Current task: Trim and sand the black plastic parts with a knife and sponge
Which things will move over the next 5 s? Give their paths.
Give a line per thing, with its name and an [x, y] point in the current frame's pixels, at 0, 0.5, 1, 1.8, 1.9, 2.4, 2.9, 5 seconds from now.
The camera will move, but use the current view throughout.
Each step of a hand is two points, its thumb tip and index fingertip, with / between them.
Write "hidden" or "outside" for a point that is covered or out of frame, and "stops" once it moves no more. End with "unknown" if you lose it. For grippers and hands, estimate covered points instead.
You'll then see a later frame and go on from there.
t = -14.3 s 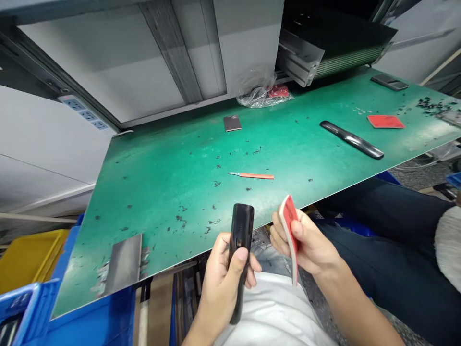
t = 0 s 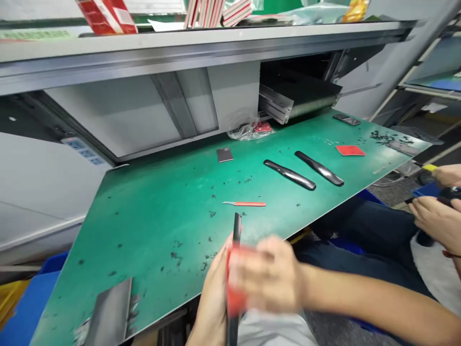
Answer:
long glossy black plastic part: hidden [204, 274] [189, 260] [202, 295] [197, 311] [198, 307] [213, 314] [145, 215]
red and gray sanding sponge: [241, 279] [270, 237] [275, 261] [224, 343] [224, 286] [257, 225] [239, 226] [271, 192]
right hand: [252, 314]/[229, 295] [278, 224]/[256, 217] [286, 255]/[267, 233] outside/[211, 335] [232, 288]/[213, 283] [259, 206]/[244, 208] [220, 232]/[234, 188] [266, 198]/[267, 189]

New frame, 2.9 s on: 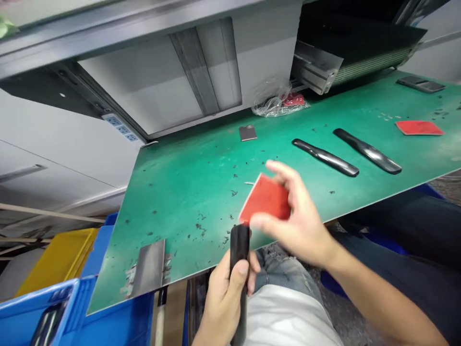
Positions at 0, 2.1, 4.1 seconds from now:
long glossy black plastic part: [239, 286] [168, 184] [171, 186]
red and gray sanding sponge: [265, 202] [299, 171] [316, 205]
long glossy black plastic part: [325, 157] [325, 157] [263, 237]
left hand: [243, 253]/[257, 266] [182, 164]/[173, 166] [256, 205]/[268, 195]
right hand: [244, 205]/[260, 159] [293, 176]/[295, 167] [331, 218]/[307, 188]

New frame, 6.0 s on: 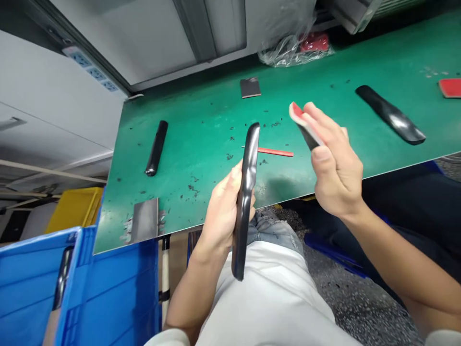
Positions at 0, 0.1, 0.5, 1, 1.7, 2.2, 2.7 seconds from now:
red and gray sanding sponge: [308, 130] [305, 152] [289, 178] [294, 204] hidden hidden [290, 131]
long glossy black plastic part: [246, 200] [245, 198] [243, 191] [243, 190] [242, 190] [245, 216] [254, 243]
left hand: [239, 167]/[254, 166] [234, 163]/[249, 159] [232, 162]/[248, 155] [230, 162]/[244, 157] [229, 164]/[241, 155] [242, 174]/[255, 167] [246, 233]/[263, 212]
right hand: [314, 148]/[302, 114] [323, 155]/[297, 127] [309, 165]/[267, 162] [282, 235]/[267, 192] unknown

